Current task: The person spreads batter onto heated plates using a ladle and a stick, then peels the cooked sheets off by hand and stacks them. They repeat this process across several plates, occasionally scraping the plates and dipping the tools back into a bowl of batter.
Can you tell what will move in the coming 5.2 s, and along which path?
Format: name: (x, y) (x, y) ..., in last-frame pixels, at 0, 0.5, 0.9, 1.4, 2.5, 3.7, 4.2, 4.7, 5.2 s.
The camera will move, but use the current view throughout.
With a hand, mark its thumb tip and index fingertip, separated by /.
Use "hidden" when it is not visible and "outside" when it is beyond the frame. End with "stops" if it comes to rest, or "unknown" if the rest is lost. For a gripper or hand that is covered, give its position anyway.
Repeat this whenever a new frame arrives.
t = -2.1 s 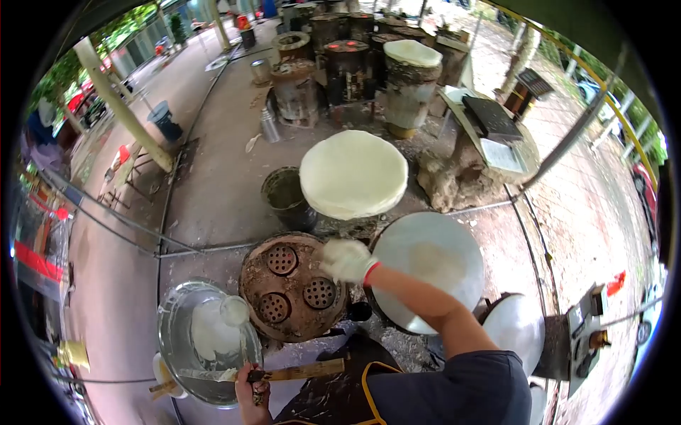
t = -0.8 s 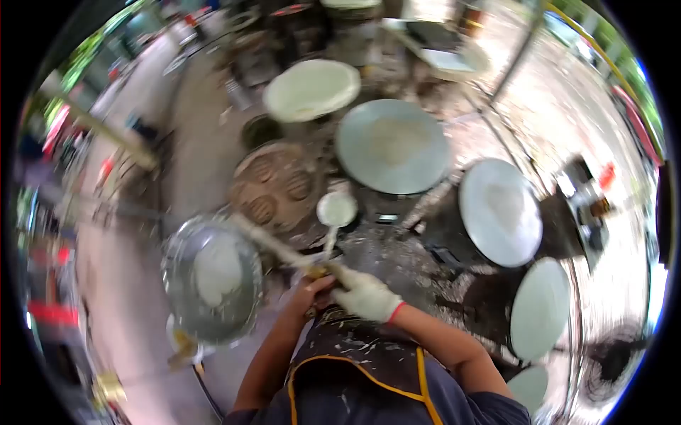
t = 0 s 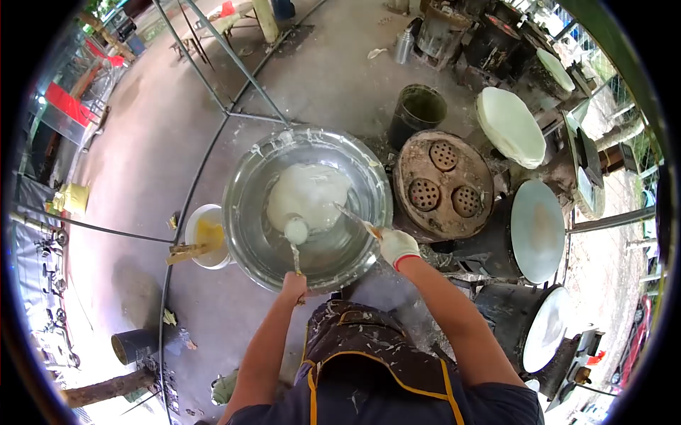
long-handled metal ladle: (296, 253) (282, 219) (300, 209) (230, 166) (361, 230) (575, 360) (564, 342) (572, 320) (575, 313)
flat wooden spreading stick: (368, 226) (353, 224) (344, 215) (325, 170) (420, 263) (530, 388) (545, 364) (547, 366) (561, 346)
left hand: (304, 279)/(302, 284) (290, 250)/(284, 247) (298, 251)/(293, 252) (241, 231)/(238, 237) (350, 273)/(342, 275) (561, 364)/(562, 362) (554, 335)/(557, 332) (563, 313)/(566, 310) (569, 296)/(574, 298)
right hand: (383, 241)/(383, 238) (360, 234)/(360, 235) (356, 226)/(357, 220) (349, 199)/(345, 186) (424, 285)/(422, 271) (523, 394)/(524, 391) (539, 367)/(537, 367) (546, 363)/(543, 362) (557, 351)/(554, 348)

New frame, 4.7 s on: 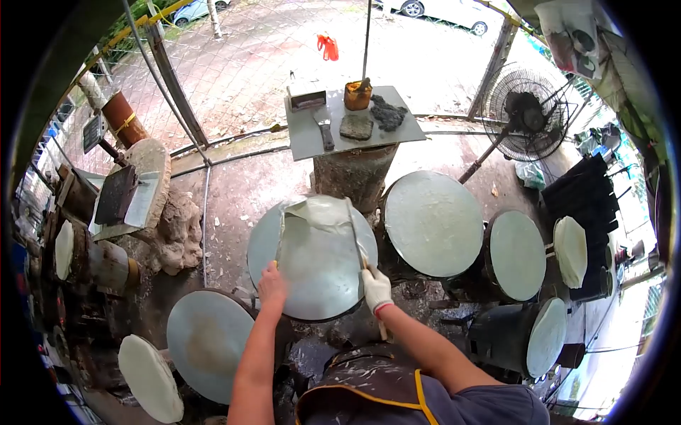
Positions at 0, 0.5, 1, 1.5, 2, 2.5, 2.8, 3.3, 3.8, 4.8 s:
long-handled metal ladle: (281, 234) (269, 247) (246, 278) (242, 277) (246, 312) (260, 336) (267, 351) (278, 367) (303, 377) outside
flat wooden spreading stick: (362, 255) (325, 253) (339, 246) (314, 246) (321, 258) (332, 228) (359, 266) (353, 252) (342, 229) (298, 346)
left hand: (279, 274)/(273, 266) (253, 292)/(251, 272) (240, 325)/(235, 307) (260, 326)/(263, 325) (273, 331)/(273, 334) (296, 354)/(294, 355) (305, 366)/(302, 366) (317, 379)/(316, 377) (338, 388)/(337, 386) outside
right hand: (359, 270)/(357, 266) (335, 267)/(333, 263) (343, 259)/(340, 254) (330, 257)/(326, 255) (342, 256)/(337, 257) (337, 232)/(332, 235) (367, 253)/(376, 255) (366, 239)/(366, 243) (354, 235)/(348, 235) (310, 352)/(305, 352)

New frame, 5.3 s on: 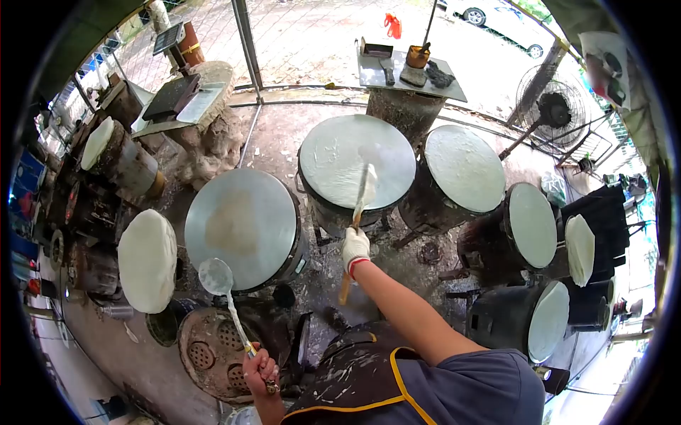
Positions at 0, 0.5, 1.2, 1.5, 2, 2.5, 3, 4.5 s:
long-handled metal ladle: (232, 310) (253, 305) (395, 246) (412, 235) (388, 231) (364, 233) (381, 226) (405, 173)
flat wooden spreading stick: (356, 218) (354, 235) (423, 195) (425, 180) (426, 158) (409, 171) (407, 164) (399, 199)
left hand: (255, 354)/(255, 344) (270, 350)/(275, 344) (412, 294)/(413, 287) (430, 280)/(428, 274) (406, 275)/(403, 270) (379, 271)/(374, 267) (396, 263)/(392, 259) (415, 202)/(415, 204)
right hand: (347, 227)/(346, 227) (362, 243)/(358, 243) (432, 212)/(428, 212) (431, 191)/(428, 193) (429, 168)/(427, 162) (418, 183)/(413, 179) (415, 173)/(409, 169) (412, 204)/(405, 201)

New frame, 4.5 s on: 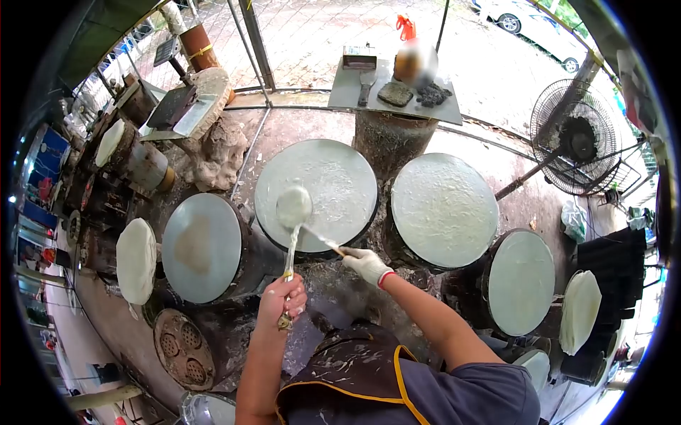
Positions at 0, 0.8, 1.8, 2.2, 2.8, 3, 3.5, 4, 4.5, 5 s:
long-handled metal ladle: (292, 246) (239, 343) (350, 340) (414, 371) (511, 394) (502, 388) (485, 398) (501, 388) (534, 370) (534, 373)
flat wooden spreading stick: (336, 249) (320, 301) (299, 366) (382, 399) (485, 422) (475, 417) (458, 424) (478, 415) (516, 401) (516, 404)
thin round pale cooked sheet: (534, 368) (534, 368) (534, 368) (534, 368) (534, 368) (505, 385) (516, 392) (571, 378) (598, 312) (581, 313)
left hand: (295, 280)/(295, 283) (262, 368)/(261, 367) (309, 360)/(313, 372) (388, 385)/(385, 394) (498, 407)/(493, 416) (487, 402)/(484, 409) (469, 410)/(466, 416) (485, 404)/(483, 408) (522, 389)/(520, 397) (522, 391)/(520, 399)
right hand: (348, 257)/(345, 250) (336, 312)/(331, 304) (327, 395)/(336, 368) (465, 404)/(463, 392) (533, 414)/(536, 412) (536, 408)/(537, 406) (543, 416)/(540, 415) (604, 382)/(602, 383) (602, 336)/(603, 335) (580, 337)/(582, 333)

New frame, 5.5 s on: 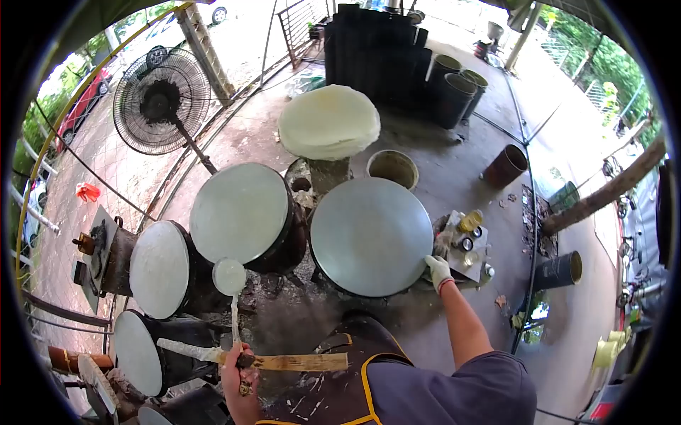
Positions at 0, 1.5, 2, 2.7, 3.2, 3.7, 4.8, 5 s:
long-handled metal ladle: (234, 313) (236, 367) (289, 348) (412, 241) (377, 209) (358, 210) (300, 205) (307, 210)
flat wooden spreading stick: (253, 361) (252, 396) (341, 330) (441, 266) (422, 267) (397, 240) (394, 245) (382, 239)
left hand: (233, 345)/(242, 347) (251, 385)/(256, 390) (302, 374)/(306, 376) (404, 273)/(402, 268) (361, 241)/(358, 231) (323, 241)/(331, 223) (286, 259)/(294, 251) (301, 258)/(308, 256)
right hand: (427, 254)/(425, 258) (273, 391)/(257, 372) (358, 349)/(349, 331) (439, 288)/(443, 277) (414, 276)/(416, 270) (398, 253)/(398, 249) (400, 252)/(397, 248) (390, 248)/(388, 244)

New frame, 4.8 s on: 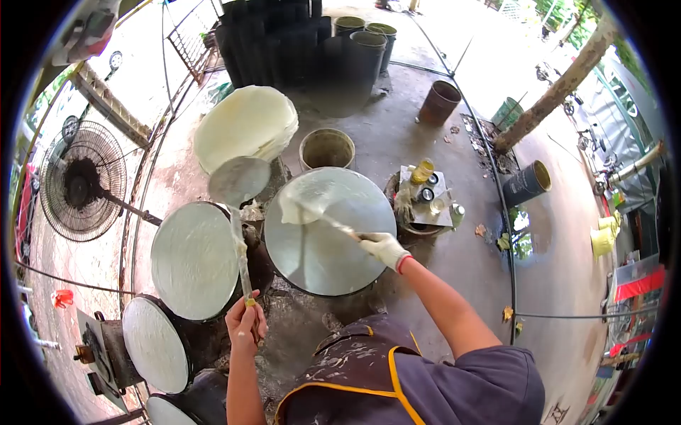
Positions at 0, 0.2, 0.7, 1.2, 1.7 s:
long-handled metal ladle: (239, 242) (249, 245) (249, 297) (258, 313) (269, 328)
flat wooden spreading stick: (353, 234) (339, 233) (356, 225) (341, 220) (343, 237)
left hand: (252, 303)/(256, 291) (264, 296)/(271, 290) (285, 331)/(281, 324) unknown
right hand: (362, 240)/(358, 235) (350, 239)/(346, 234) (362, 225)/(358, 225) (357, 226)/(358, 228) (363, 230)/(369, 233)

